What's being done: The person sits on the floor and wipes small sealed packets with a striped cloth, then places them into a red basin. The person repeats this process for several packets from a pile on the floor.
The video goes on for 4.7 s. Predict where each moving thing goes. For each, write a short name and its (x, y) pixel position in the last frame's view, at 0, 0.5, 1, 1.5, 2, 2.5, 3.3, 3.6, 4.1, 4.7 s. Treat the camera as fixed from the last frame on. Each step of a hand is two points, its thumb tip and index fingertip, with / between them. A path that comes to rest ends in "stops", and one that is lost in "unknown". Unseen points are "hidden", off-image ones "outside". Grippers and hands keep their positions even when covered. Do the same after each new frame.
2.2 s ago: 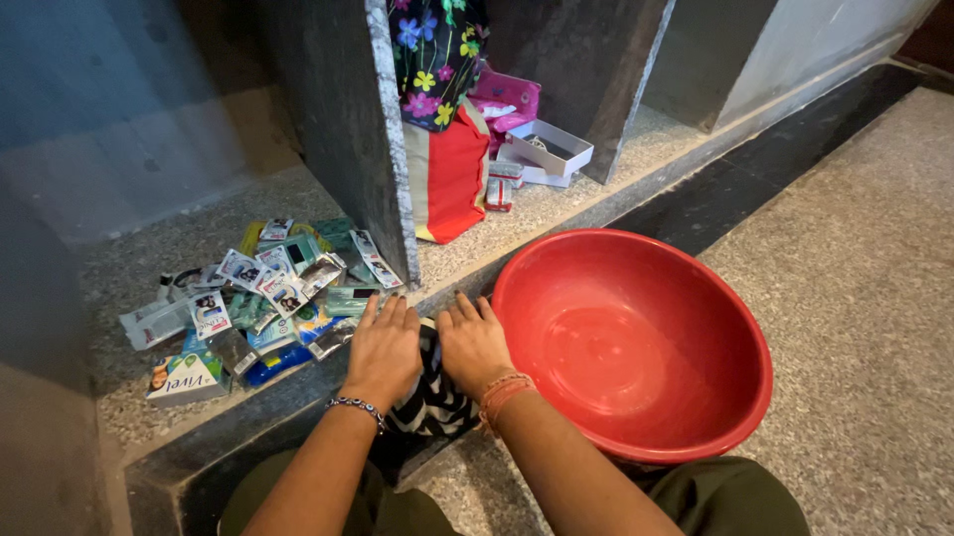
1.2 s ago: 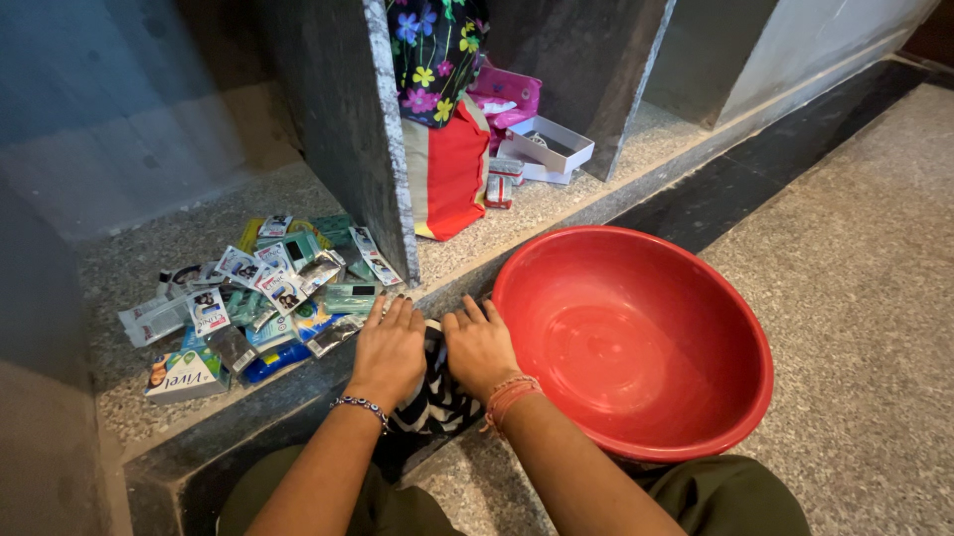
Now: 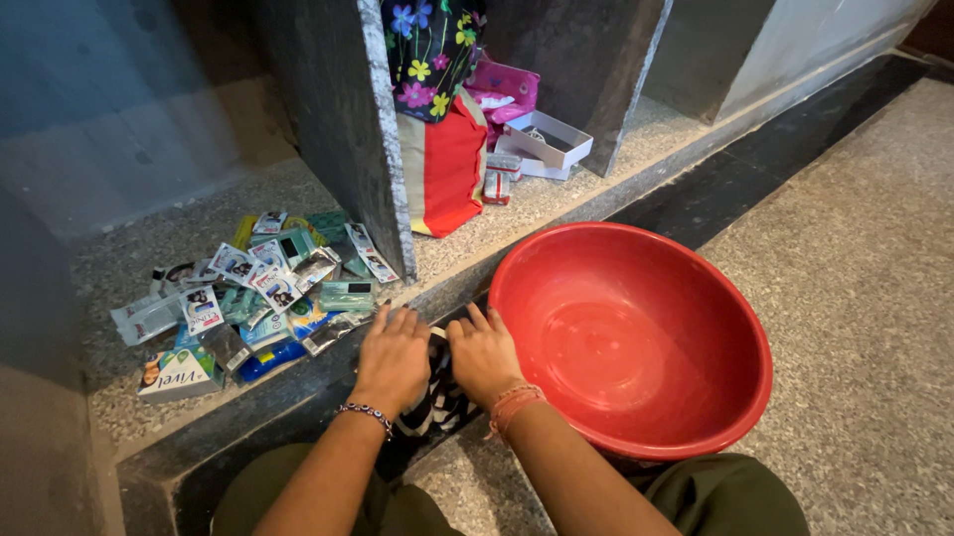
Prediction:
black and white striped cloth: (438, 395) (447, 385) (460, 372) (456, 401) (462, 415) (461, 412) (466, 422) (461, 424) (475, 392) (473, 342)
single white shampoo sachet: hidden hidden hidden hidden (420, 345) (432, 338) (444, 360) (432, 369) (420, 354) hidden
left hand: (418, 340)/(418, 320) (437, 338)/(433, 334) (432, 319)/(446, 314) (423, 347)/(425, 331) (412, 370)/(416, 358) (432, 354)/(422, 330) (435, 381)/(430, 360) (432, 382)/(426, 372) (424, 365)/(424, 346) (435, 346)/(465, 328)
right hand: (461, 342)/(460, 335) (467, 345)/(469, 336) (461, 345)/(460, 321) (447, 379)/(453, 350) (479, 381)/(487, 354) (468, 389)/(486, 359) (471, 409)/(488, 373) (473, 408)/(486, 371) (481, 372)/(489, 339) (462, 390)/(481, 336)

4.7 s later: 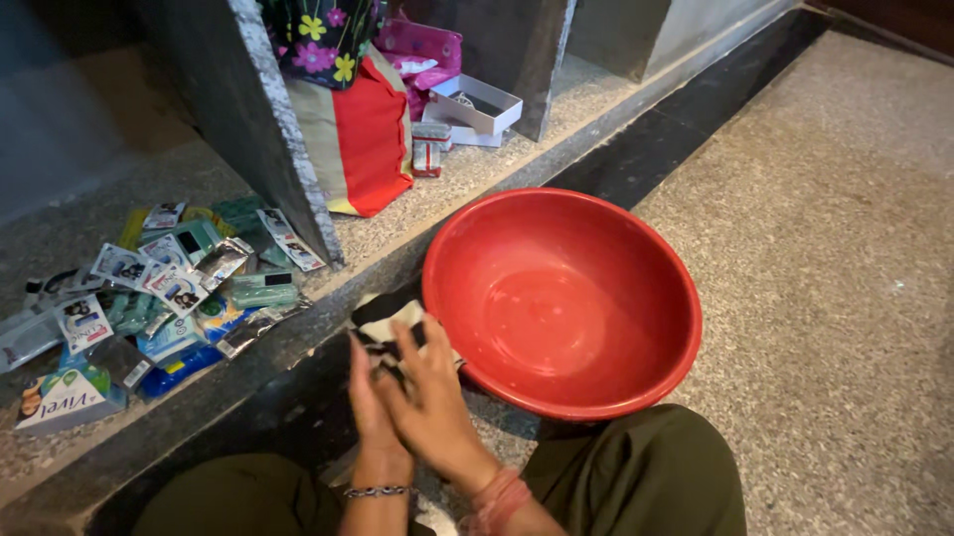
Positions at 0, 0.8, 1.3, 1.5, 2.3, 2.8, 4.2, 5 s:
black and white striped cloth: (391, 328) (396, 324) (395, 339) (404, 316) (421, 310) (392, 319) (421, 314) (416, 335)
left hand: (352, 336)/(386, 312) (389, 344)/(425, 326) (358, 322)/(401, 311) (377, 336)/(416, 316) (397, 333)/(427, 315) (356, 334)/(407, 317) (388, 324)/(405, 301) (380, 339)/(414, 325)
right hand: (383, 379)/(398, 320) (415, 369)/(421, 318) (396, 381)/(397, 328) (418, 335)/(437, 294) (429, 314)/(448, 279) (403, 354)/(421, 307) (428, 353)/(423, 318) (412, 395)/(409, 337)

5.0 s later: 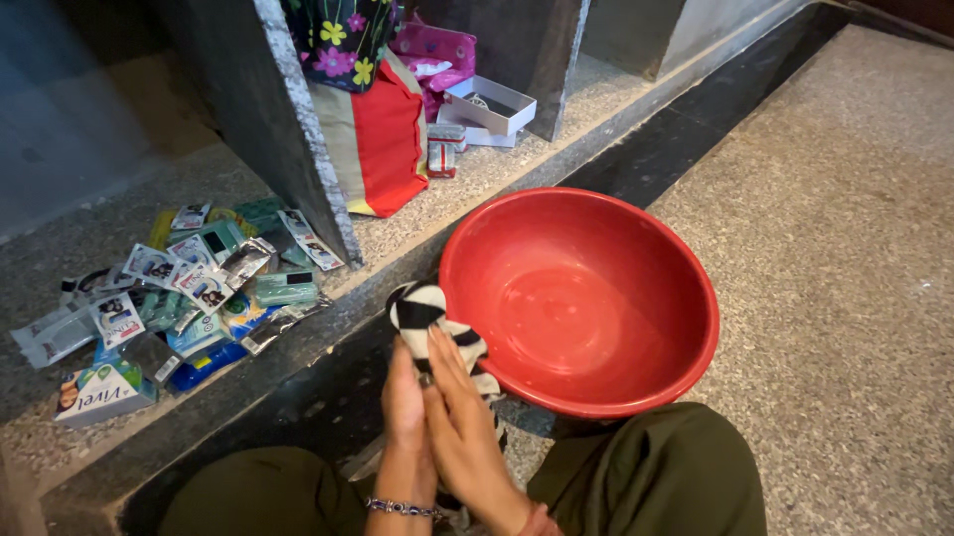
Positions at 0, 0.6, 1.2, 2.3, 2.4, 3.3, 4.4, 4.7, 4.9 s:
black and white striped cloth: (435, 331) (428, 329) (421, 304) (424, 330) (422, 350) (464, 429) (464, 424) (451, 358) (449, 389)
single white shampoo sachet: hidden hidden (427, 368) (405, 381) (400, 393) (420, 338) hidden hidden (406, 364)
left hand: (399, 336)/(432, 322) (408, 344)/(436, 332) (428, 351)/(433, 322) (372, 350)/(406, 335) (371, 344)/(404, 316) (417, 353)/(424, 334) (408, 337)/(422, 329) (407, 331)/(434, 326) (374, 334)/(423, 317)
right hand: (433, 389)/(429, 333) (436, 376)/(437, 327) (445, 340)/(441, 307) (426, 368)/(426, 351) (415, 385)/(420, 371) (459, 316)/(463, 305) (441, 356)/(440, 342) (435, 366)/(440, 339) (425, 375)/(418, 354)

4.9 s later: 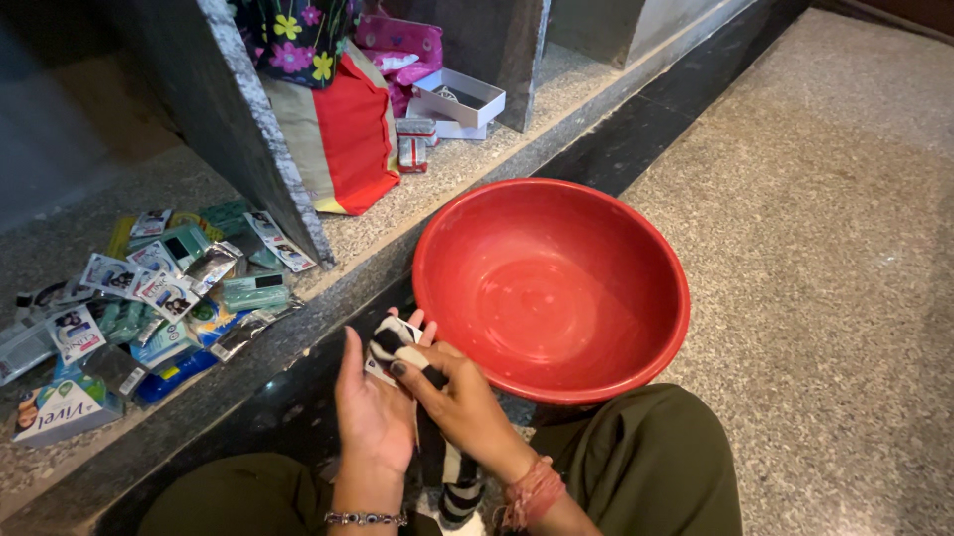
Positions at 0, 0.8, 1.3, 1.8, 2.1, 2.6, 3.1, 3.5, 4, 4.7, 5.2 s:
black and white striped cloth: (425, 387) (444, 450) (437, 448) (427, 451) (421, 428) (459, 427) (473, 446) (475, 431) (472, 422) (459, 396) (460, 396)
single white shampoo sachet: (382, 363) (402, 359) (403, 358) (401, 354) (407, 337) (429, 364) (482, 318) (511, 306) (522, 321) (538, 341) (538, 341)
left hand: (347, 334)/(397, 315) (369, 347)/(405, 333) (373, 349)/(404, 335) (372, 353)/(405, 335) (386, 360)/(417, 343) (396, 351)/(432, 339) (478, 311)/(480, 304) (507, 299)/(508, 291) (505, 296)/(498, 284) (411, 298)/(416, 285) (290, 308)/(285, 298)
right hand: (400, 374)/(392, 353) (429, 351)/(424, 319) (421, 360)/(412, 335) (413, 373)/(402, 347) (399, 381)/(393, 344) (474, 334)/(474, 313) (471, 353)/(464, 345) (484, 334)/(476, 332) stops

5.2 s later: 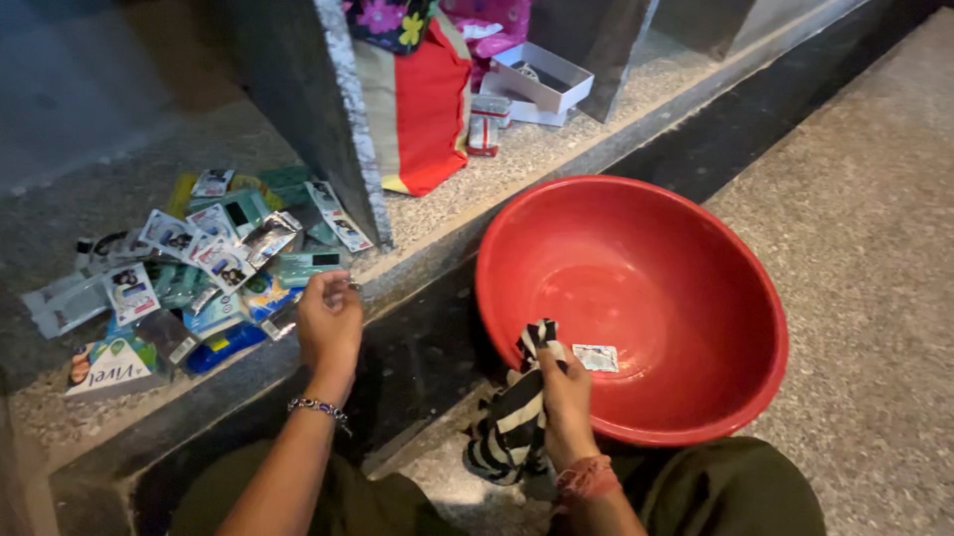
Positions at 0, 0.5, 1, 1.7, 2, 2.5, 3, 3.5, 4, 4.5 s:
black and white striped cloth: (514, 414) (517, 398) (486, 352) (485, 360) (484, 368) (474, 429) (494, 375) (538, 409) (544, 382) (519, 416)
strip of white shampoo sachets: (338, 216) (338, 216) (338, 216) (359, 244) (381, 273) (445, 348) (513, 363) (517, 353) (475, 361) (483, 357)
left hand: (348, 294)/(343, 282) (356, 257)/(346, 234) (361, 256)/(354, 245) (356, 253)/(351, 247) (373, 278)/(367, 264) (443, 341)/(453, 310) (451, 353)/(506, 341) (442, 352)/(486, 335) (434, 348)/(477, 326) (439, 344)/(492, 317)
right hand: (542, 350)/(535, 342) (552, 342)/(543, 337) (514, 304)/(503, 298) (498, 302)/(488, 294) (496, 309)/(485, 301) (473, 343)/(474, 317) (491, 385)/(504, 336) (473, 405)/(473, 349) (509, 375)/(519, 323) (537, 338)/(527, 304)

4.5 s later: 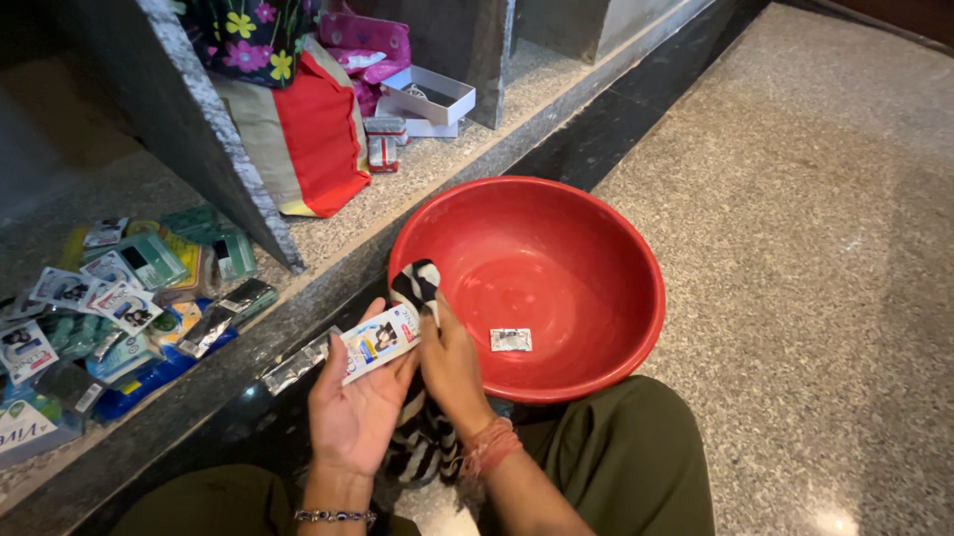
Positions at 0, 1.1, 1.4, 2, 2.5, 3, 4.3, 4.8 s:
black and white striped cloth: (420, 387) (414, 324) (424, 409) (396, 362) (391, 349) (396, 351) (384, 333) (370, 339)
strip of white shampoo sachets: (379, 341) (375, 351) (383, 339) (368, 363) (373, 395) (383, 386) (378, 359) (382, 346)
left hand: (330, 333)/(383, 304) (343, 336)/(393, 308) (322, 334)/(384, 311) (340, 343)/(374, 328) (336, 345)/(376, 326) (375, 357)/(387, 332) (374, 393)/(381, 318) (367, 385)/(375, 326)
right hand: (425, 314)/(416, 288) (410, 352)/(409, 308) (449, 312)/(429, 303) (383, 375)/(382, 347) (390, 380)/(392, 331) (408, 361)/(398, 322) (415, 349)/(397, 321) (404, 356)/(387, 334)

